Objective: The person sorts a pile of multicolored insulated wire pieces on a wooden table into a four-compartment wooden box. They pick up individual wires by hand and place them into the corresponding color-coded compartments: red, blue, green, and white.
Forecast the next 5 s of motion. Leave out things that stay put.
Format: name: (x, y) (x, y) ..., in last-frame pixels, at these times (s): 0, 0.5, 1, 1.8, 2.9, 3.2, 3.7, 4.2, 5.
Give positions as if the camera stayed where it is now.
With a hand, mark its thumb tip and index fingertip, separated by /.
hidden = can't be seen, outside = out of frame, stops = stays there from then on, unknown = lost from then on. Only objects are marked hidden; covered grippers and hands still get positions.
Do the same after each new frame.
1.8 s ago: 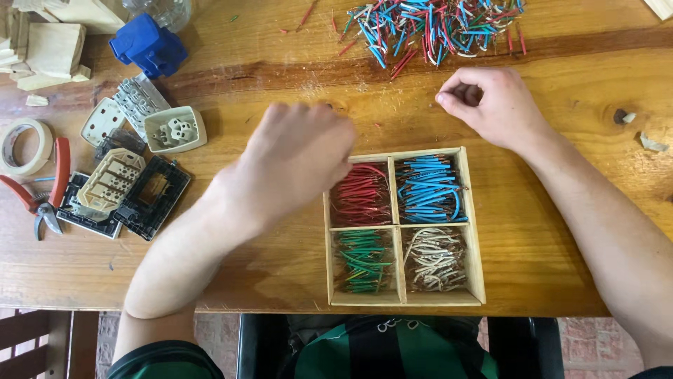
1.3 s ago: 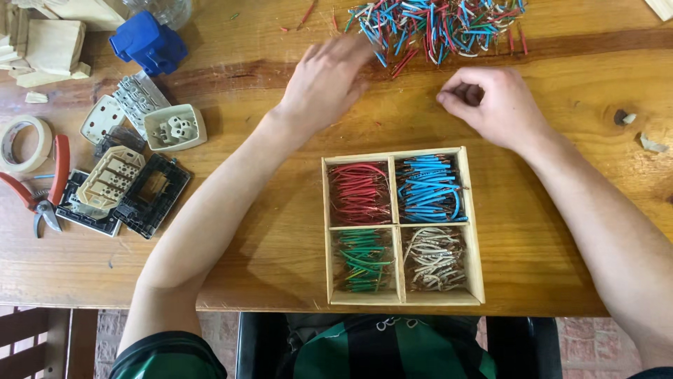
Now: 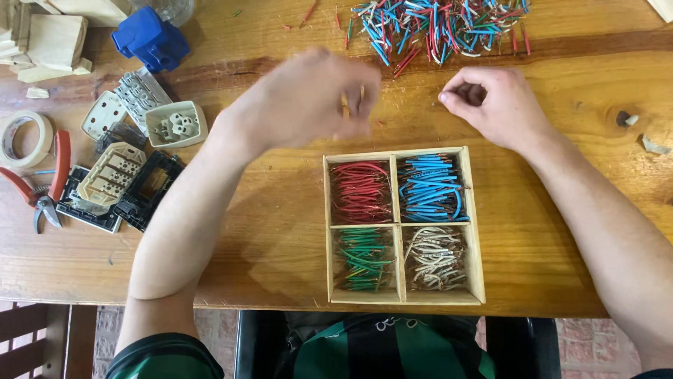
red wire: (404, 60) (404, 60) (403, 92) hidden hidden hidden hidden hidden hidden
blue wire: (380, 53) (380, 53) (380, 53) (380, 53) (380, 53) (379, 59) (379, 68) (417, 119) (404, 92)
left hand: (360, 137)/(357, 124) (394, 96)/(393, 83) (368, 86)/(383, 67) (332, 130)/(332, 119) (382, 79)/(390, 70) (374, 72)/(376, 70) (353, 70)/(359, 64) (386, 110)/(398, 102) (394, 110)/(413, 85)

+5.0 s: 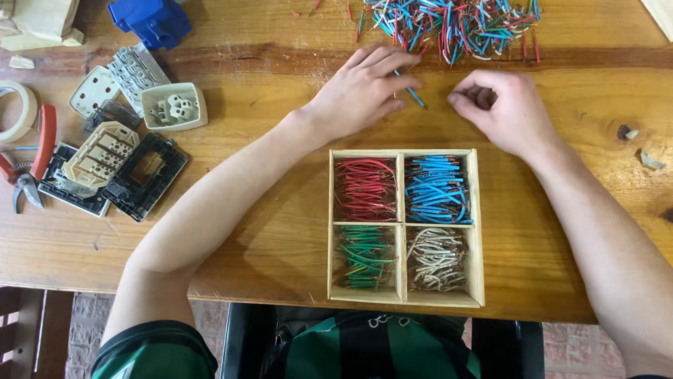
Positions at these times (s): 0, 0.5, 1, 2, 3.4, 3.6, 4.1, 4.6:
blue wire: (410, 91) (401, 99) (404, 89) (458, 179) (458, 179) (460, 179) hidden hidden
left hand: (399, 108)/(421, 84) (388, 94)/(397, 87) (389, 86)/(405, 86) (395, 71)/(400, 60) (458, 240)/(432, 217) (451, 183)/(446, 174) (431, 168)/(422, 174) (397, 101)/(417, 57)
right hand: (449, 99)/(454, 102) (450, 99)/(455, 103) (449, 100)/(453, 102) (450, 100)/(452, 102) (450, 101)/(453, 104) (450, 100)/(454, 103) (450, 99)/(452, 102) (450, 97)/(446, 79)

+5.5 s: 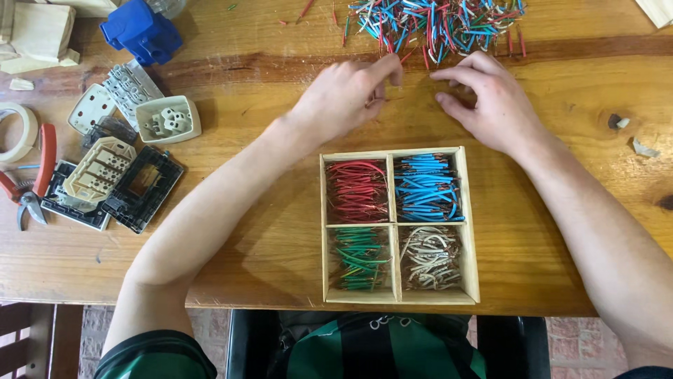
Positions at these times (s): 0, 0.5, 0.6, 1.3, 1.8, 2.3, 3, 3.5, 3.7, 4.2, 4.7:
red wire: (407, 56) (407, 56) (407, 56) (397, 75) (390, 80) (371, 111) hidden hidden hidden hidden hidden
red wire: hidden hidden hidden (391, 57) (391, 57) (391, 57) (391, 57) (391, 57) (392, 66) (376, 97) hidden
left hand: (377, 98)/(392, 79) (361, 167)/(374, 147) (387, 126)/(388, 110) (395, 100)/(385, 85) (383, 87)/(380, 85) (364, 105)/(361, 104) (387, 97)/(389, 99) (390, 104)/(379, 94) (385, 106)/(377, 83) (401, 109)/(395, 88) (359, 105)/(377, 64)

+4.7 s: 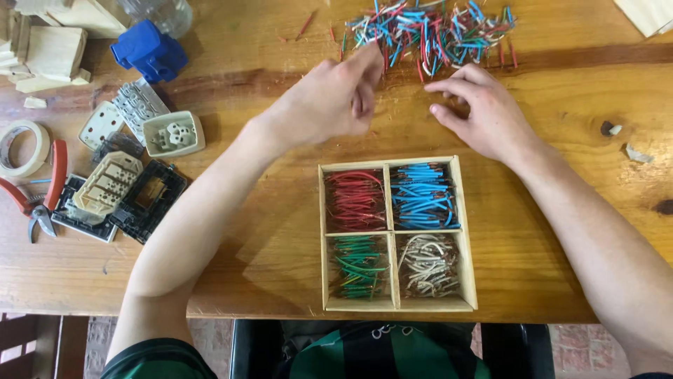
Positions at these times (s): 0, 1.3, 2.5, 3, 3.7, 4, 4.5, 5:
short red wire: (513, 55) (513, 55) (513, 55) (513, 55) (475, 83) (374, 193) hidden hidden
left hand: (356, 117)/(372, 79) (324, 78)/(318, 94) (325, 69)/(304, 94) (324, 71)/(307, 96) (324, 75)/(311, 97) (329, 74)/(312, 96) (327, 74)/(310, 97) (327, 76)/(307, 100)
right hand: (431, 109)/(425, 90) (408, 84)/(418, 83) (459, 68)/(464, 65) (509, 53)/(519, 54) (469, 84)/(474, 82) (367, 194)/(374, 192) (507, 45)/(515, 39) (493, 68)/(502, 65)

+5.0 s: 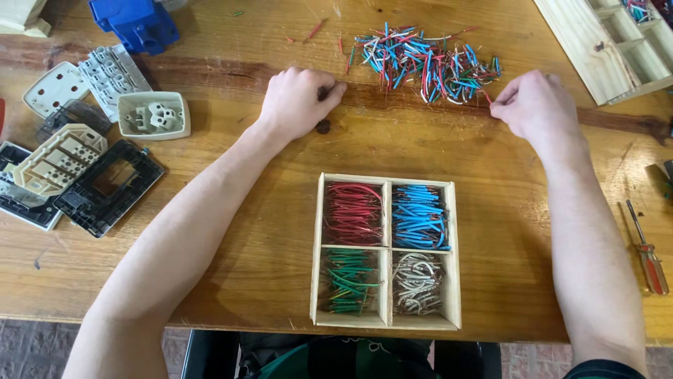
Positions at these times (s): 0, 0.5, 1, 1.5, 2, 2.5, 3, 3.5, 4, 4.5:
short red wire: (488, 98) (429, 156) hidden hidden hidden hidden hidden hidden hidden hidden
curved white wire: (455, 101) (455, 101) (455, 101) (455, 101) (451, 109) (441, 134) hidden hidden hidden hidden
red wire: hidden hidden hidden hidden hidden hidden hidden hidden (459, 83) (388, 151)
right hand: (488, 108)/(495, 107) (446, 166)/(445, 164) (386, 256)/(391, 254) (464, 112)/(466, 108) (465, 106)/(467, 110) (460, 140)/(461, 136) (437, 277)/(449, 274) (448, 97)/(458, 95) (461, 83)/(464, 86) (421, 133)/(421, 136)

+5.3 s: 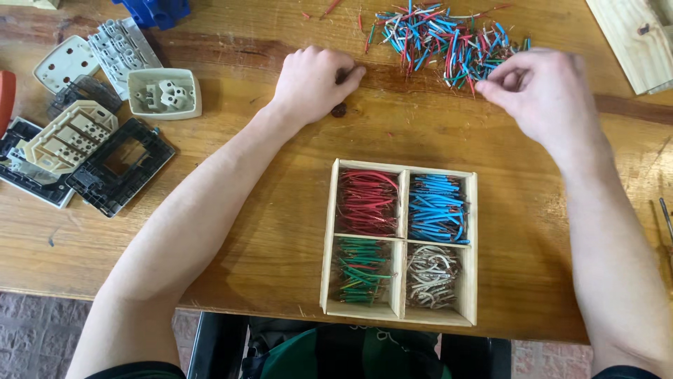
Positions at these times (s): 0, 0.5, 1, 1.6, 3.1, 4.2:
red wire: (472, 86) (472, 85) (381, 203) hidden hidden hidden
right hand: (478, 85)/(486, 86) (476, 98)/(480, 100) (396, 208)/(400, 203) (476, 89)/(487, 90) (365, 262)/(372, 255) (419, 146)/(413, 137)

